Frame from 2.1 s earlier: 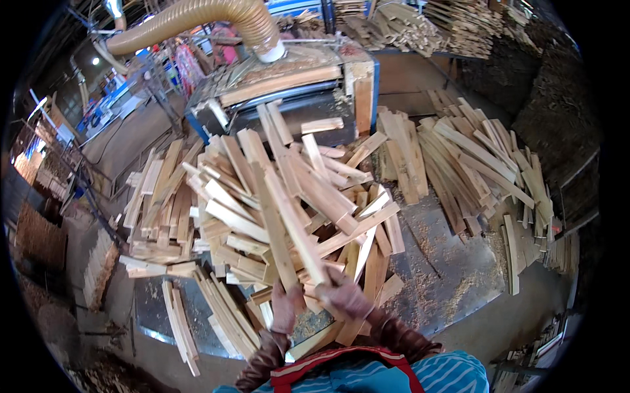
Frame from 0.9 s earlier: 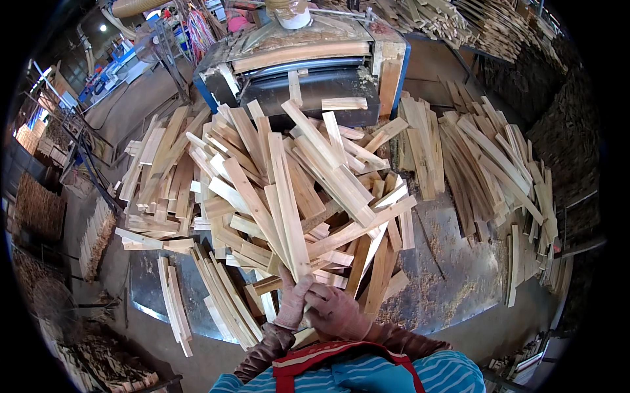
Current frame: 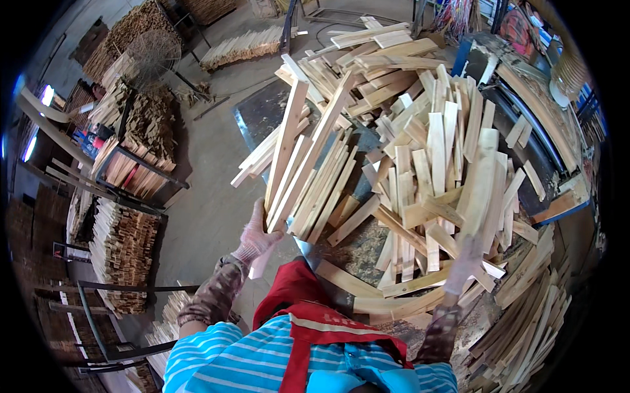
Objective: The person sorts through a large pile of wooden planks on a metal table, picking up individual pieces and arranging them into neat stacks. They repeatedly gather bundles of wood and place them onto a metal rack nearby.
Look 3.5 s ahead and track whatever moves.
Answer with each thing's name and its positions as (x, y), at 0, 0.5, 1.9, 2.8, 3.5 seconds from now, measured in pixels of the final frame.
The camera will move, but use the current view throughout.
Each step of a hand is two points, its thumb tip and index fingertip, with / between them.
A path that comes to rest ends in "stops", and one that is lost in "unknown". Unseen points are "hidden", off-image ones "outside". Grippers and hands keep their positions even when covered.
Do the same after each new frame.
small bunch of pale planks: (295, 167) (288, 155) hidden hidden hidden
bundle of narrow wooden slats: (264, 152) (264, 152) (254, 160) (264, 137) (264, 126)
white narrow plank: (303, 81) (303, 81) (303, 81) (303, 81) (291, 82)
left hand: (283, 232)/(265, 197) (262, 191)/(259, 178) (241, 196)/(227, 189) (256, 153)/(248, 150) (271, 159)/(257, 140)
right hand: (466, 238)/(472, 231) (306, 207)/(307, 201) (246, 192)/(268, 190) (260, 169)/(274, 172) (323, 95)/(323, 87)

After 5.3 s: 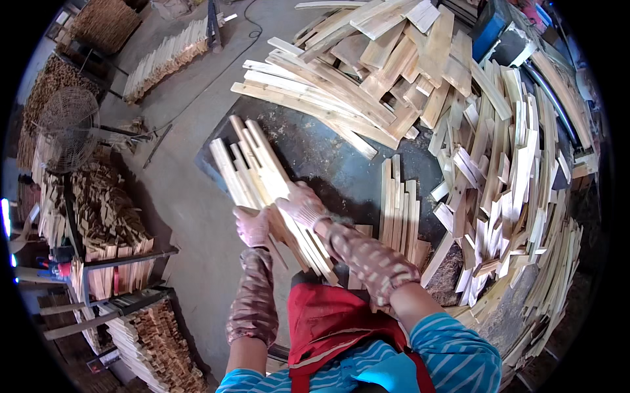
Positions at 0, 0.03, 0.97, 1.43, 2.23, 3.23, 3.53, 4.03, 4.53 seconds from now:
bundle of narrow wooden slats: (271, 196) (271, 190) (252, 153) stops
pale knotty plank: (310, 110) (310, 110) (302, 105) (299, 118) (216, 172) (223, 155) stops
short pinkish board: (386, 206) (386, 206) (386, 206) (359, 231) (372, 228) stops
left hand: (275, 209)/(247, 207) (269, 204)/(243, 205) (241, 183)/(223, 172) (314, 136)/(317, 140) (236, 208)/(233, 204) (230, 188)/(213, 184) (297, 156)/(286, 142) (361, 107)/(362, 115) (351, 108)/(354, 115)
right hand: (286, 201)/(299, 193) (280, 196)/(292, 187) (381, 149)/(385, 135) (346, 154)/(347, 155) (376, 227)/(376, 213) (363, 118)/(366, 99) (371, 128)/(385, 111) (379, 125)/(387, 109) (390, 124)/(388, 125)

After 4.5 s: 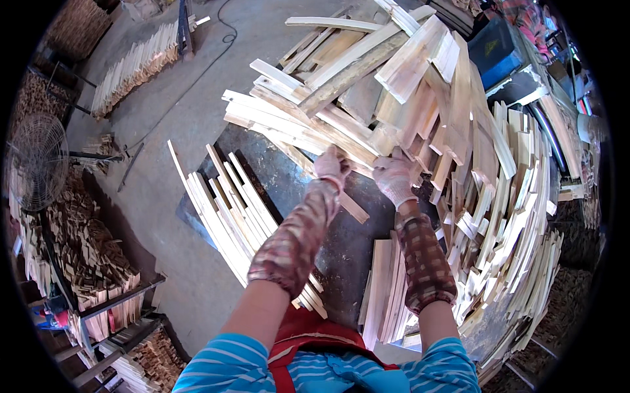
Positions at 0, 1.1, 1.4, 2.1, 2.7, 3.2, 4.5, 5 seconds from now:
bundle of narrow wooden slats: (238, 221) (238, 221) (238, 221) (238, 221) (243, 240) (248, 235) (233, 221) (233, 221)
tan flat plank: (295, 133) (279, 184) (267, 174) (188, 239) (210, 237) (209, 232) hidden hidden
tan knotty plank: (315, 123) (305, 147) (302, 154) (310, 171) (270, 221) (267, 257) stops
long white plank: (315, 105) (308, 118) (314, 141) (307, 127) (316, 140) (316, 140) (225, 194) (257, 185)
long cream slat: hidden hidden hidden (307, 155) (307, 155) (307, 155) (294, 139) (305, 157)
left hand: (333, 144)/(338, 152) (280, 203)/(289, 197) (283, 204)/(291, 195) (198, 250)/(186, 239) (215, 238)/(204, 232) (209, 239)/(200, 234) (243, 222)/(253, 217) (280, 255)/(283, 244)
right hand: (380, 167)/(377, 168) (340, 189)/(351, 179) (289, 245)/(304, 227) (343, 196)/(340, 182) (308, 256)/(318, 230) (316, 224)/(324, 203) (349, 196)/(359, 179) (300, 216)/(290, 191)

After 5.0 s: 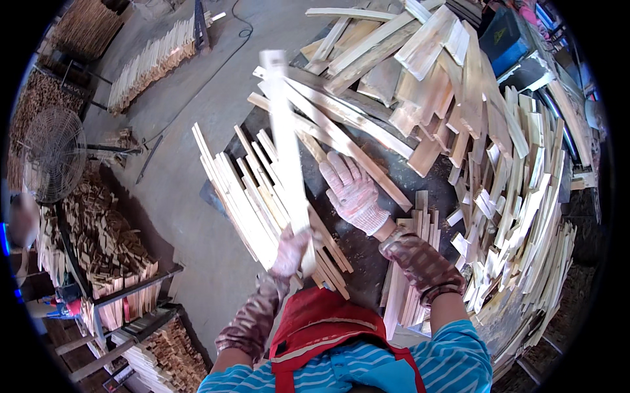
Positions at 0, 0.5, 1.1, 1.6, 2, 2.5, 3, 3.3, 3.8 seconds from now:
long white plank: (288, 162) (398, 110) hidden hidden hidden hidden hidden hidden hidden
long bark-faced plank: (345, 98) (345, 98) (345, 98) (345, 98) (345, 98) (345, 98) (342, 97) (341, 91) (330, 107)
short greyish plank: hidden hidden hidden (358, 123) (346, 116) (330, 110) (324, 153) stops
long cream slat: (337, 135) (337, 135) (315, 120) (316, 128) (313, 151) (317, 136) (330, 140) stops
left hand: (310, 228)/(312, 219) (266, 161)/(287, 159) (350, 140)/(313, 142) (324, 142)/(300, 153) (334, 154)/(298, 151) (335, 146)/(319, 139) (333, 155)/(333, 157) stops
right hand: (331, 190)/(324, 163) (492, 154)/(502, 120) (375, 171)/(366, 147) (353, 174)/(356, 158) (372, 141)/(380, 126) (362, 136)/(361, 133) (392, 140)/(395, 136) (385, 126)/(388, 119) (371, 134)/(372, 132)

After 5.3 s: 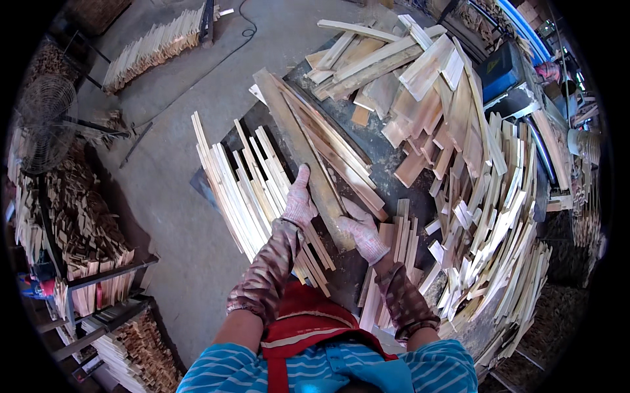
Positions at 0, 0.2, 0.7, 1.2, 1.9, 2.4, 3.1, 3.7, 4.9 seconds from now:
long bark-faced plank: (305, 159) (309, 155) (297, 156) (305, 187) (300, 194) (300, 196) (300, 174) (317, 178) (325, 118)
short greyish plank: hidden hidden hidden (329, 188) (327, 181) (306, 205) hidden hidden hidden
long cream slat: (317, 147) (317, 147) (317, 147) (317, 147) (317, 147) (317, 147) (317, 147) (317, 147) (297, 144)
left hand: (302, 165)/(323, 169) (306, 164)/(329, 170) (289, 171)/(326, 176) (293, 191)/(319, 191) (284, 193)/(310, 186) (289, 192)/(314, 186) (291, 188)/(318, 183) (316, 189)/(323, 187) (311, 158)/(310, 159)
right hand: (341, 220)/(338, 200) (342, 223)/(340, 203) (329, 237)/(334, 212) (351, 230)/(342, 224) (339, 248)/(340, 233) (310, 273)/(325, 243) (313, 270)/(332, 239) (343, 248)/(332, 242) (355, 176)/(364, 151)

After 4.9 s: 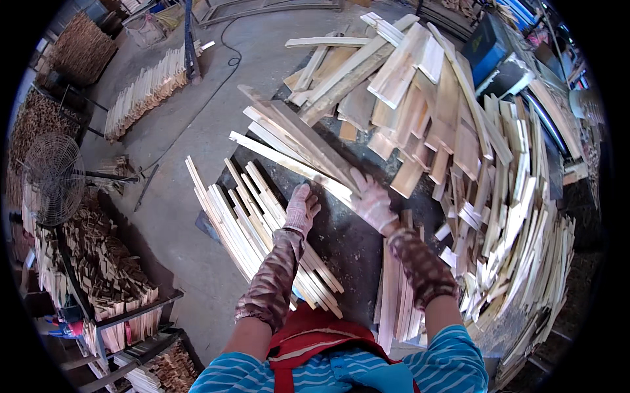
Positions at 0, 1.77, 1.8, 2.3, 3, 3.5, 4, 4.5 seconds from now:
long bark-faced plank: (310, 142) (334, 178) (335, 178) (316, 177) (308, 197) (307, 199) (292, 173) (302, 165)
short greyish plank: hidden hidden hidden (329, 189) (330, 210) (331, 207) (322, 188) (325, 173)
long cream slat: (297, 167) (310, 173) (310, 173) hidden hidden hidden hidden hidden
left hand: (305, 185)/(306, 184) (317, 185)/(321, 184) (319, 184)/(324, 183) (328, 182)/(328, 173) (312, 200)/(328, 188) (308, 193)/(319, 189) (318, 190)/(321, 183) (319, 177)/(319, 170)
right hand: (351, 196)/(355, 168) (368, 229)/(353, 230) (369, 230)/(354, 230) (345, 254)/(361, 228) (349, 264)/(360, 240) (366, 249)/(358, 244) (334, 252)/(350, 222) (338, 233)/(353, 202)

